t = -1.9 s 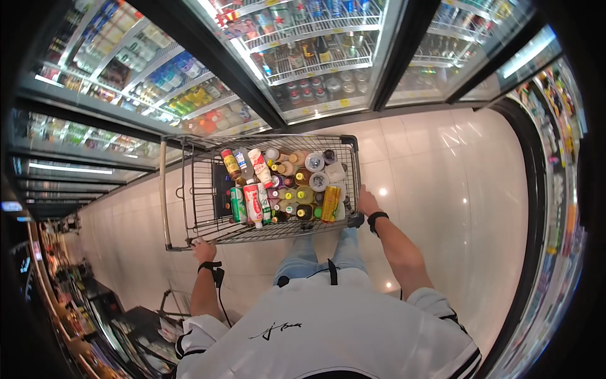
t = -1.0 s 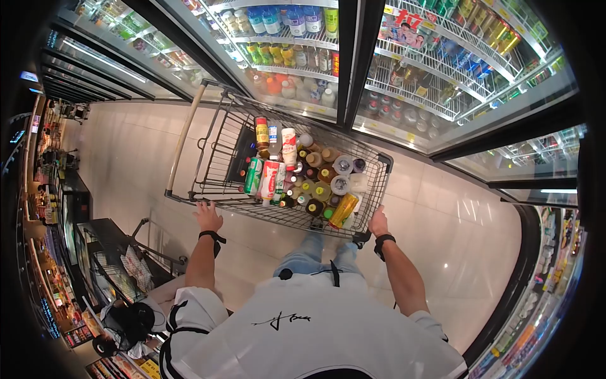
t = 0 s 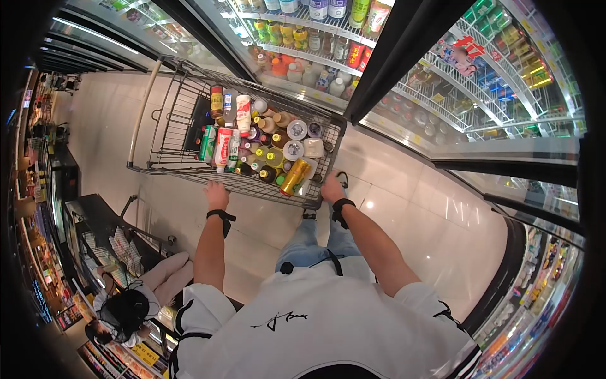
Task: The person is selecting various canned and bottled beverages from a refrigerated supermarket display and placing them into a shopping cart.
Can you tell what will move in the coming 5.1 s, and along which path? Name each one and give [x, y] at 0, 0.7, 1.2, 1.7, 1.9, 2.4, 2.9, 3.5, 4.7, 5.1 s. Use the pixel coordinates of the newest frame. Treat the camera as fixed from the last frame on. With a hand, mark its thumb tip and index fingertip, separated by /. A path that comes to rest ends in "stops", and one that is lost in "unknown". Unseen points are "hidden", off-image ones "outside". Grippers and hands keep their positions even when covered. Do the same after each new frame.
black-framed glass fridge door: [473, 90] [473, 90] [501, 83] [525, 139] [541, 213] [537, 267] [514, 272] [510, 289] [517, 268] [501, 177]
gold beer can with green logo: [294, 176] [299, 163] [300, 164] [298, 166] [296, 161] [335, 155] [476, 260] [486, 239] [355, 205] [255, 196]
left hand: [228, 192]/[221, 185] [305, 168]/[293, 158] [305, 173]/[293, 161] [305, 171]/[293, 159] [304, 169]/[293, 157] [324, 121]/[348, 132] [473, 219]/[496, 224] [486, 234]/[489, 184] [365, 192]/[361, 184] [251, 182]/[264, 175]
right hand: [323, 183]/[333, 171] [446, 50]/[461, 38] [425, 19]/[433, 19] [436, 127]/[445, 127] [431, 209]/[440, 207] [438, 309]/[447, 303] [438, 324]/[449, 317] [442, 336]/[452, 326] [441, 295]/[448, 295] [442, 191]/[452, 187]

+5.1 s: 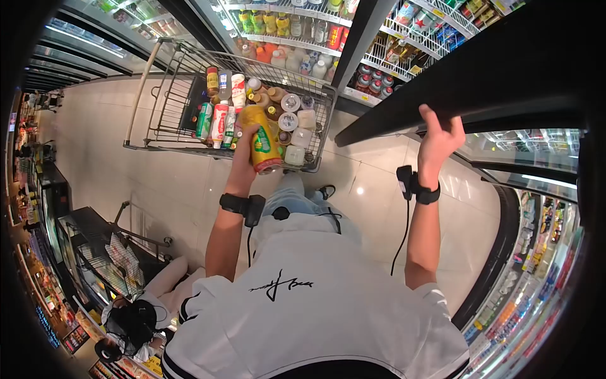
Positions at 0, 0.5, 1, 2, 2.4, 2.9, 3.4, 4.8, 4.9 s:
black-framed glass fridge door: [469, 85] [428, 46] [415, 54] [445, 47] stops
gold beer can with green logo: [261, 139] [222, 117] [233, 122] [187, 105] [188, 111] [184, 115] [184, 123] [184, 129] [184, 129]
brown beer can with yellow and red label: [212, 82] [212, 82] [212, 82] [212, 82] [212, 82] [212, 82] [212, 82] [204, 66] [198, 61]
left hand: [258, 127]/[267, 124] [229, 110]/[230, 111] [241, 125]/[227, 117] [195, 110]/[185, 106] [193, 118]/[185, 111] [189, 122]/[179, 114] [184, 122]/[179, 124] [198, 67]/[193, 61] [191, 63]/[190, 54]
right hand: [424, 105]/[432, 101] [401, 13]/[405, 8] outside [391, 27]/[404, 26] [367, 73]/[376, 70] [350, 89]/[358, 83] [348, 100]/[356, 94] [313, 112]/[318, 104] [301, 97]/[306, 87]

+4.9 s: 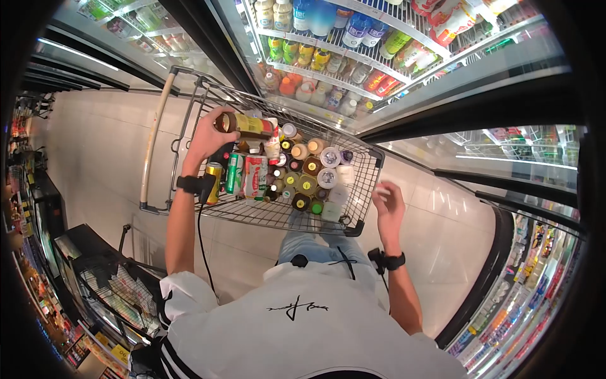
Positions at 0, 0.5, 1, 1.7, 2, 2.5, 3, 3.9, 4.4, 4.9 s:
black-framed glass fridge door: [488, 147] [488, 147] [488, 147] [488, 147] [488, 147] [488, 147] [488, 147] [488, 147] [519, 149] [527, 255]
brown beer can with yellow and red label: [244, 125] [402, 250] [454, 268] [450, 277] [458, 236] [484, 278] [473, 297] [427, 276] [412, 273] [537, 191]
left hand: [235, 129]/[229, 111] [401, 221]/[402, 161] [456, 224]/[475, 217] [466, 257]/[466, 216] [447, 222]/[442, 201] [494, 270]/[488, 221] [494, 276]/[496, 218] [443, 232]/[441, 207] [421, 246]/[419, 208] [513, 194]/[531, 164]
right hand: [380, 201]/[385, 189] [402, 284]/[374, 231] [436, 295]/[438, 247] [433, 285]/[453, 245] [460, 251]/[442, 236] [468, 288]/[459, 256] [469, 295]/[442, 269] [558, 154]/[571, 157] [565, 146]/[571, 138] [502, 324]/[509, 322]

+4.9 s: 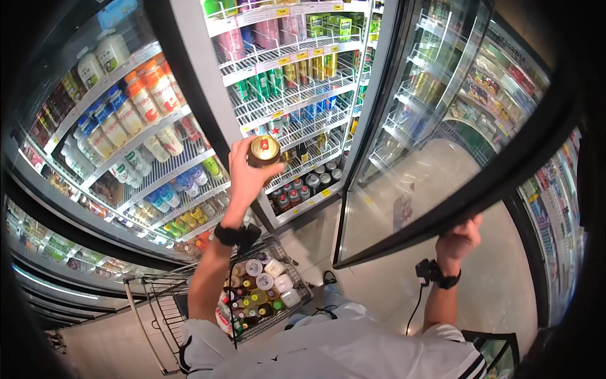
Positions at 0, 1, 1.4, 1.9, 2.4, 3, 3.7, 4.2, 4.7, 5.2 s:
black-framed glass fridge door: [436, 133] [448, 144] [446, 147] [433, 142] [294, 186] [278, 164] [265, 172] stops
brown beer can with yellow and red label: [264, 153] [310, 72] [308, 75] [307, 70] hidden hidden hidden hidden hidden hidden
green and silver beer can: [210, 324] [210, 324] [210, 324] [210, 324] [210, 324] [205, 318] [194, 318] [205, 308] [225, 300] [222, 289]
left hand: [279, 172]/[258, 145] [313, 71]/[300, 62] [308, 69]/[297, 68] [331, 167]/[332, 158] [224, 317]/[224, 319] [215, 320]/[206, 326] [198, 321]/[188, 321] [173, 284]/[185, 271] [185, 271]/[222, 261] [192, 266]/[215, 254]
right hand: [452, 213]/[459, 199] [510, 208]/[505, 207] [511, 220]/[505, 214] [491, 222]/[493, 209] [315, 133]/[298, 119] [260, 84]/[265, 75] [244, 267]/[236, 247] [225, 321]/[208, 305] [242, 314]/[226, 301] [240, 320]/[226, 268]

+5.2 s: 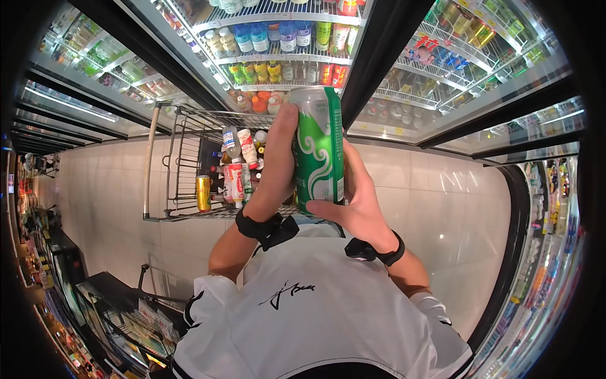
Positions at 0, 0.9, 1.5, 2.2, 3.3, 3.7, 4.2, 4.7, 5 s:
green and silver beer can: [317, 152] [318, 153] [328, 156] [320, 155] [332, 143] [335, 143] [348, 150] stops
left hand: [286, 104]/[318, 108] [324, 115]/[315, 97] [302, 111]/[345, 108] [299, 103]/[317, 99] [301, 90]/[331, 84] [329, 104]/[316, 76] [333, 107]/[337, 81] [338, 104]/[340, 84] [331, 98]/[345, 90]
right hand: [310, 204]/[331, 130] [313, 196]/[315, 142] [338, 199]/[312, 160] [347, 185]/[306, 159] [334, 178]/[324, 140] [325, 181]/[333, 134] [380, 166]/[317, 155] [341, 192]/[340, 134] [332, 197]/[346, 138]

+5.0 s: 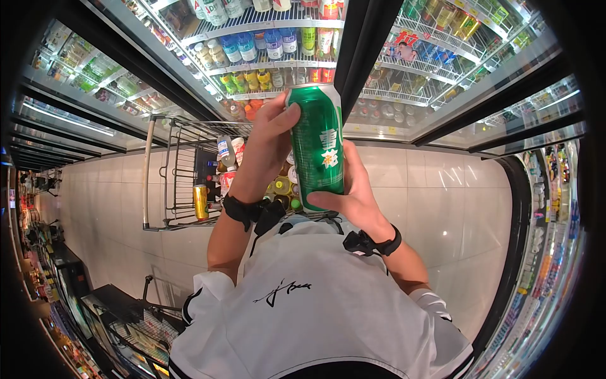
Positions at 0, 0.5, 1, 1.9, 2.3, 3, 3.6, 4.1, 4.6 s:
black-framed glass fridge door: [431, 68] [431, 68] [431, 68] [431, 68] [431, 68] [454, 41] [447, 72] [520, 153] [517, 162]
green and silver beer can: [317, 149] [327, 149] [332, 142] [323, 142] [331, 137] [283, 149] [271, 123] [434, 28] [434, 12]
left hand: [298, 102]/[315, 92] [289, 94]/[320, 89] [309, 105]/[321, 91] [316, 100]/[324, 85] [348, 118]/[326, 91] [296, 141]/[279, 110] [270, 117]/[279, 79] [438, 43]/[430, 12] [435, 19]/outside
right hand: [308, 196]/[321, 138] [338, 194]/[319, 142] [321, 186]/[329, 134] [324, 191]/[314, 140] [329, 175]/[334, 133] [383, 2]/outside [430, 82]/[438, 72] [495, 254]/[508, 234] [511, 259]/[507, 265]

